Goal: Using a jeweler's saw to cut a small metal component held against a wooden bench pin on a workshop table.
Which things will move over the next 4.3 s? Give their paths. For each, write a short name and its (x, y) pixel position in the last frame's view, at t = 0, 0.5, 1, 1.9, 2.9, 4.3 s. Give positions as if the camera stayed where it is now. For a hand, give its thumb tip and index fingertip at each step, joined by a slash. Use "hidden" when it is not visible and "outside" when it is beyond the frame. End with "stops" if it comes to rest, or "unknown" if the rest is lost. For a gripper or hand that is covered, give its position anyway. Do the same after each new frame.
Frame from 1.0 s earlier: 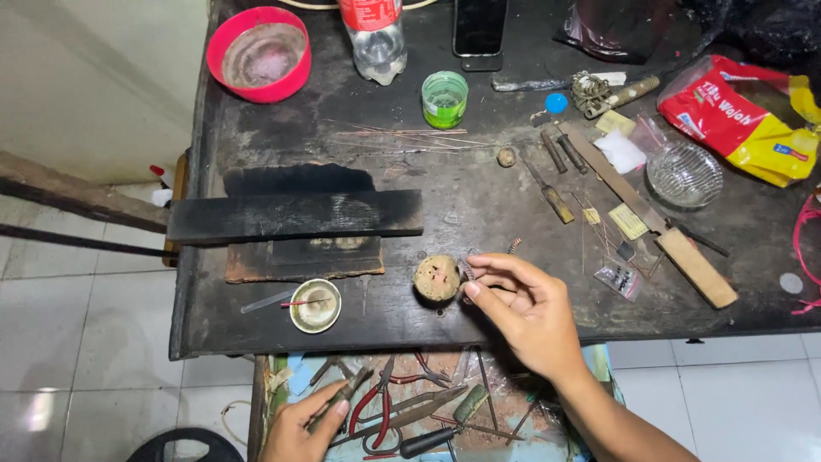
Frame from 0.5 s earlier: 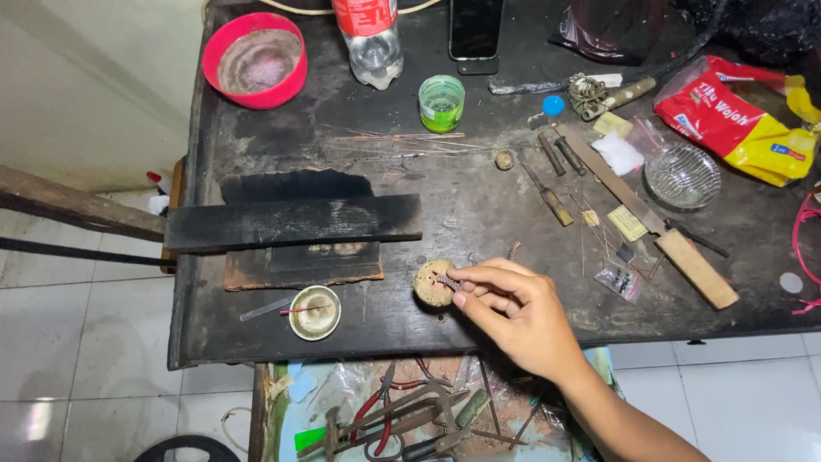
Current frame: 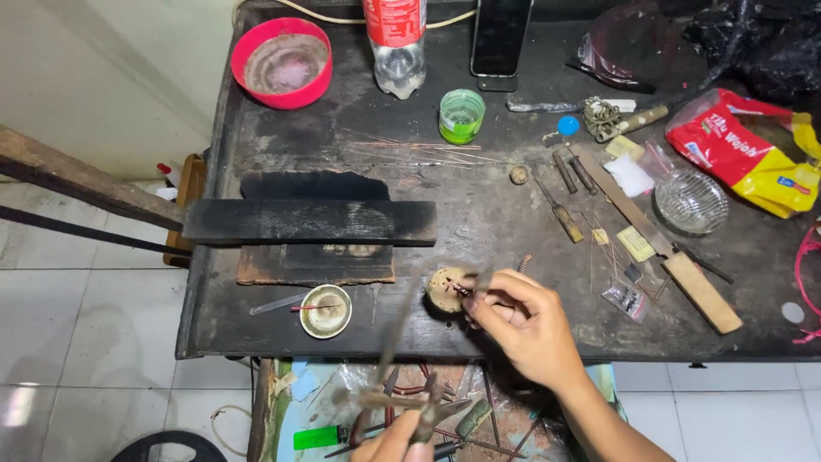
jeweler's saw: (430, 344) (485, 317) (482, 317) (482, 316) (479, 339) (480, 323)
left hand: (432, 431)/(434, 395) (434, 396)/(438, 361) (435, 388)/(437, 349) (438, 389)/(440, 355) (431, 417)/(435, 386) (432, 400)/(436, 372)

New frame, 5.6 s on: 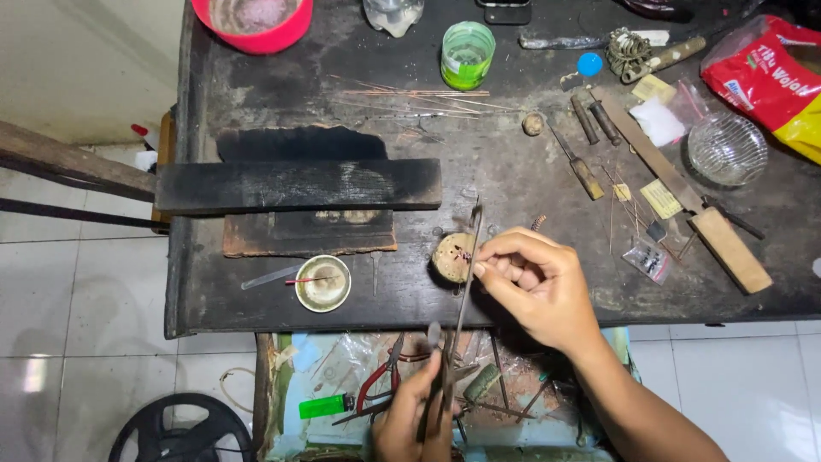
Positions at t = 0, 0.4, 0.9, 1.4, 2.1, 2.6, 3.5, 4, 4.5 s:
jeweler's saw: (462, 302) (433, 291) (421, 298) (420, 288) (420, 293) (420, 294) (417, 297) (407, 323) (365, 377)
small coiled metal piece: (467, 257) (465, 258) (467, 254) (469, 256) (468, 255) (468, 256) (468, 259) (471, 258) (541, 304)
left hand: (440, 393)/(442, 351) (440, 386)/(436, 353) (435, 391)/(441, 363) (433, 382)/(445, 356) (431, 388)/(445, 366) (431, 387)/(446, 367) (434, 392)/(444, 369) (422, 418)/(426, 394) (331, 422)/(355, 404)
right hand: (478, 267)/(478, 263) (474, 268)/(474, 264) (475, 267)/(476, 262) (476, 268)/(475, 263) (477, 268)/(475, 263) (477, 268)/(475, 261) (476, 268)/(474, 263) (478, 267)/(476, 262) (535, 327)/(541, 292)

